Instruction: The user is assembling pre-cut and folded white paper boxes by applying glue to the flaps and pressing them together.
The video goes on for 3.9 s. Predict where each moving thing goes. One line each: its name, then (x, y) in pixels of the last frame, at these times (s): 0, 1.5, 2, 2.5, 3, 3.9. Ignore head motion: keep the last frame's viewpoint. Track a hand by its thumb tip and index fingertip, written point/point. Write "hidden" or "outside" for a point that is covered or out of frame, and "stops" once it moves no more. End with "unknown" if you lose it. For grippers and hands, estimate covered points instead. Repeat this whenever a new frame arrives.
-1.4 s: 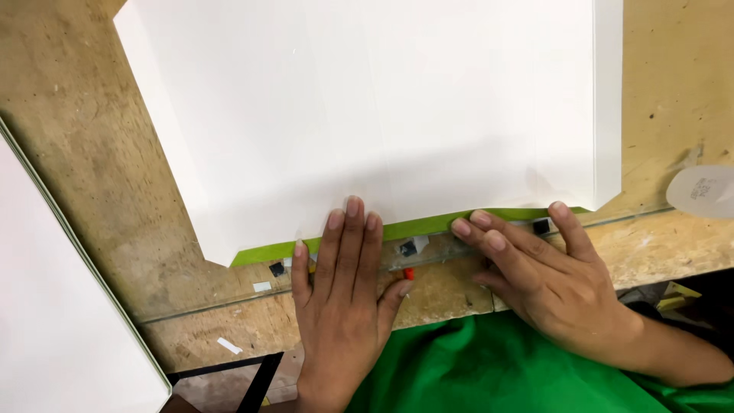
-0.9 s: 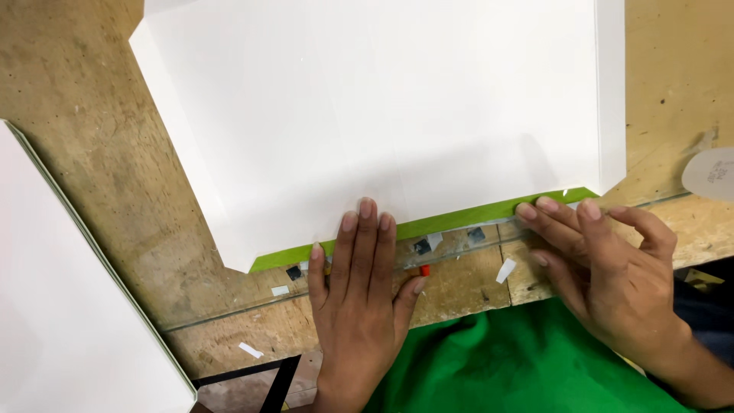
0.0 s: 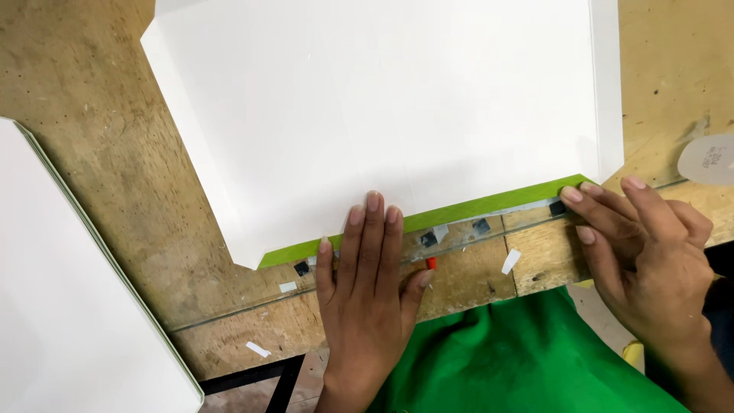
white paper box blank with green flap: (395, 98) (389, 94) (382, 94) (387, 106) (365, 118) (355, 141)
left hand: (429, 271)/(395, 211) (427, 274)/(392, 214) (426, 271)/(390, 218) (356, 326)/(323, 276) (318, 309)/(278, 269) (318, 307)/(278, 263)
right hand: (593, 222)/(629, 180) (608, 221)/(599, 198) (618, 233)/(628, 250) (498, 222)/(509, 201) (418, 237)/(334, 184) (325, 278)/(232, 240)

